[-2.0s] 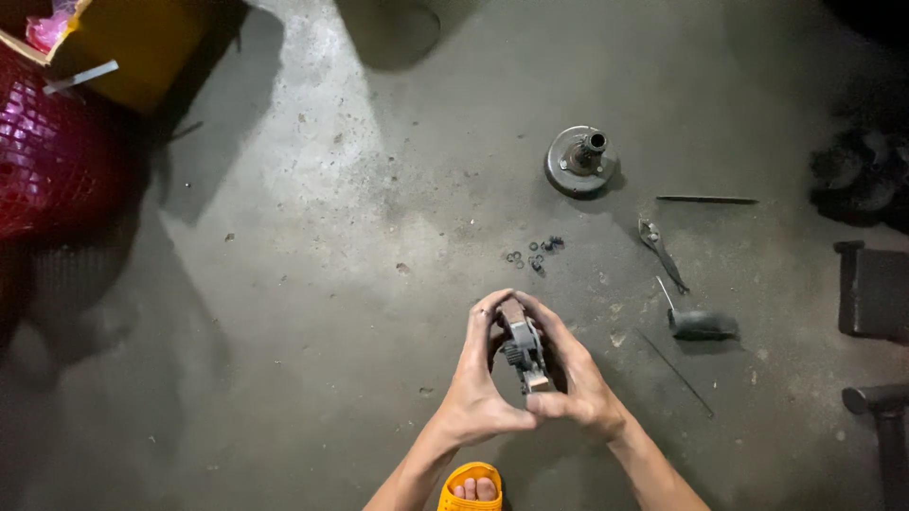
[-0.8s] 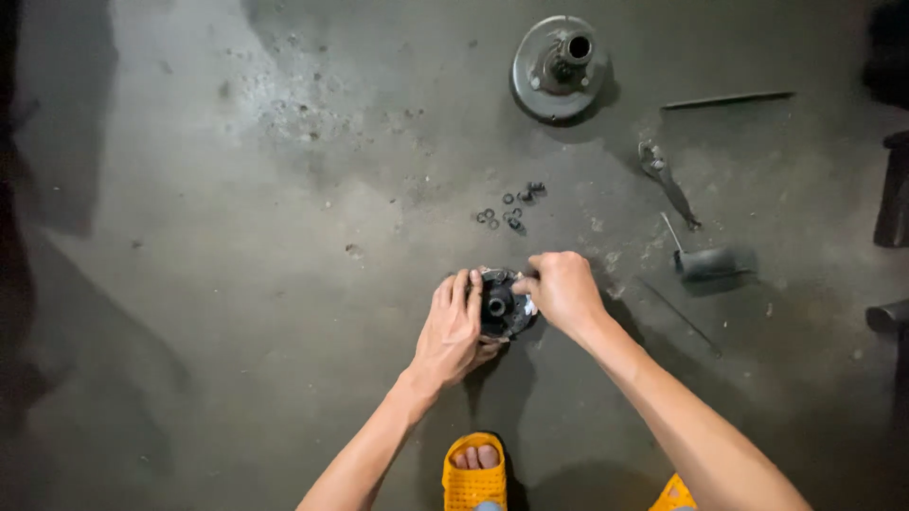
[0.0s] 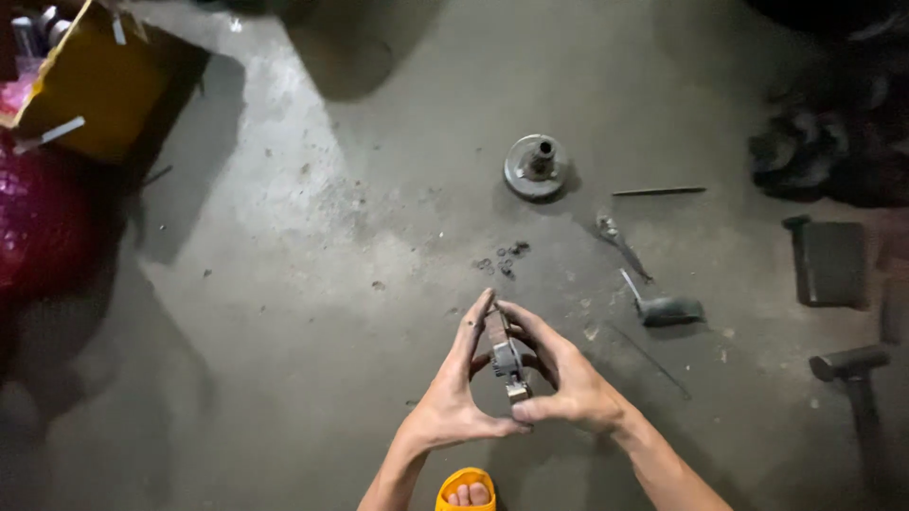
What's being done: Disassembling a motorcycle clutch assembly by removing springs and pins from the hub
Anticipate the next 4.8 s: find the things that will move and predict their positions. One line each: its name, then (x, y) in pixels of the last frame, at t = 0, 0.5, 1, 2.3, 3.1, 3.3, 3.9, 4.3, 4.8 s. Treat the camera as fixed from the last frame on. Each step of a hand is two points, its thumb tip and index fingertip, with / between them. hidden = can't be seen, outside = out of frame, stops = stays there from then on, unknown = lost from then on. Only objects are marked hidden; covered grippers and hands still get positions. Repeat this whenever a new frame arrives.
round metal clutch shoe assembly: (507, 356) (464, 361) (470, 367) (468, 367) (471, 361) (489, 356) (485, 348) (485, 348) (480, 358)
left hand: (525, 426)/(488, 296) (453, 372)/(480, 333) (439, 374)/(465, 347) (433, 343)/(484, 355) (482, 399)/(464, 326) (481, 396)/(486, 321) (461, 305)/(457, 286) (471, 283)/(466, 270) (449, 374)/(444, 372)
right hand: (518, 415)/(499, 307) (495, 428)/(489, 314) (477, 430)/(458, 320) (466, 416)/(458, 315) (511, 339)/(513, 315) (538, 296)/(539, 283) (491, 272)/(497, 266) (529, 293)/(533, 285) (469, 327)/(471, 326)

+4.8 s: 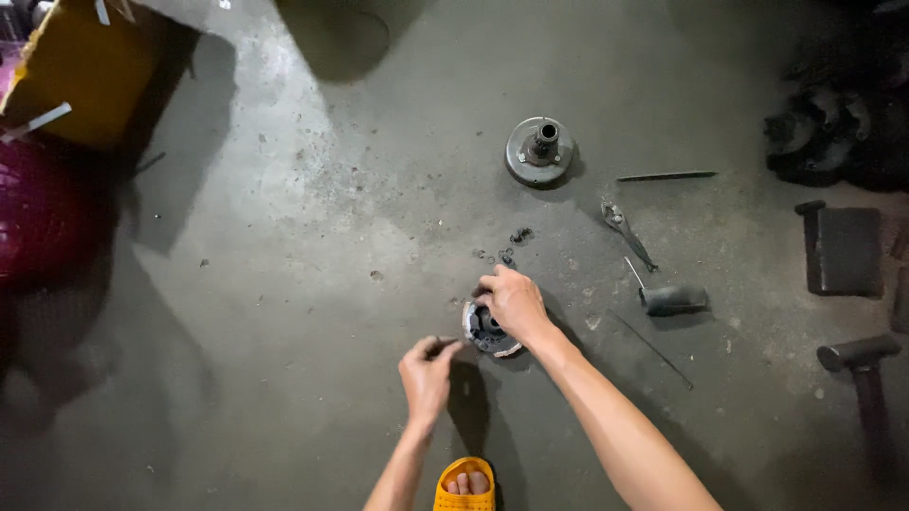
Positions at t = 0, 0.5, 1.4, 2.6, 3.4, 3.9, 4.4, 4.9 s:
round metal clutch shoe assembly: (491, 329) (534, 283) (523, 299) (534, 294) (549, 286) stops
metal snap ring pliers: (626, 233) (626, 233) (626, 233) (626, 233) (654, 212) (533, 300) (511, 306) (510, 306)
left hand: (461, 345)/(456, 344) (507, 292)/(504, 291) (484, 293)/(484, 283) (509, 314)/(499, 318) (492, 304)/(493, 297) (480, 292)/(478, 285) (496, 294)/(495, 289) (496, 294)/(496, 294)
right hand: (480, 299)/(482, 297) (549, 261)/(561, 253) (485, 253)/(490, 244) (535, 324)/(545, 313) (650, 222)/(661, 208) (525, 310)/(530, 329) (512, 315)/(515, 335) (513, 313)/(514, 339)

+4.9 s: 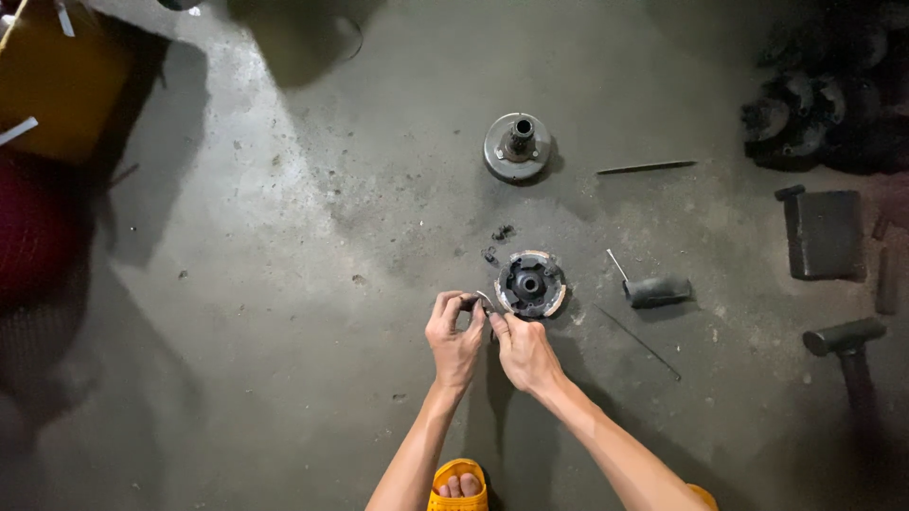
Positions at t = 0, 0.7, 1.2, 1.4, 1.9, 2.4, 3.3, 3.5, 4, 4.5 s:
round metal clutch shoe assembly: (531, 285) (531, 285) (531, 285) (535, 295) (545, 296) (544, 304) (547, 313) (549, 315) (550, 314) (544, 309)
metal snap ring pliers: (493, 311) (523, 312) (549, 260) (561, 266) (590, 275) (565, 307) (571, 307) (573, 310) (573, 306) (545, 278)
left hand: (478, 301)/(478, 301) (504, 315)/(500, 311) (486, 297)/(485, 299) (496, 283)/(493, 288) (521, 269)/(516, 267) (530, 294)/(524, 284) (533, 303)/(529, 290) (533, 305)/(529, 290) (534, 302)/(532, 288) (552, 338)/(516, 287)
right hand: (496, 318)/(498, 343) (503, 319)/(509, 324) (544, 271)/(554, 272) (557, 277)/(569, 285) (585, 279)/(589, 290) (566, 291)/(565, 296) (562, 293)/(572, 312) (564, 293)/(575, 313) (559, 295)/(583, 312) (545, 271)/(558, 284)

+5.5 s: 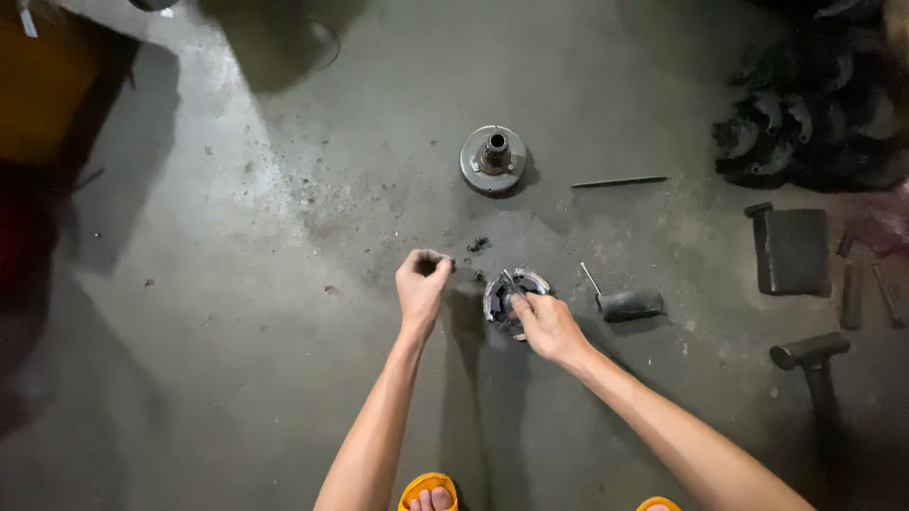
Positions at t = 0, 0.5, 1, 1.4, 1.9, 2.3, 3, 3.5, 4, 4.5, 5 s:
metal snap ring pliers: (517, 294) (505, 308) (515, 308) (549, 318) (534, 323) (526, 323) (551, 274) (543, 300) stops
left hand: (450, 265)/(446, 260) (492, 294)/(491, 291) (502, 298)/(499, 298) (508, 311)/(500, 309) (494, 337)/(495, 342) (513, 339)/(511, 335) (498, 277)/(490, 282) (505, 289)/(500, 284) (508, 297)/(507, 284) stops
right hand: (512, 301)/(511, 327) (505, 310)/(517, 336) (517, 308)/(529, 346) (550, 321)/(544, 333) (529, 328)/(530, 333) (517, 345)/(524, 350) (544, 294)/(555, 304) (533, 293)/(539, 303) (540, 291)/(539, 306) (530, 290)/(541, 309) (529, 295)/(546, 313)

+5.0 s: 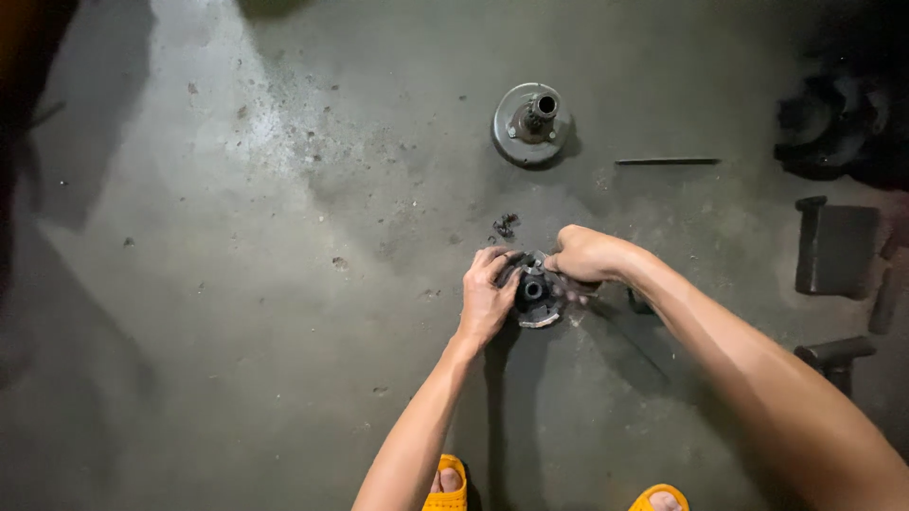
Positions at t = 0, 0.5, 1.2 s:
metal snap ring pliers: (557, 278) (559, 249) (598, 198)
left hand: (522, 271)/(524, 258) (540, 305)/(504, 248) (494, 258)/(484, 236)
right hand: (547, 267)/(564, 288) (552, 242)/(565, 264) (572, 209)/(575, 202)

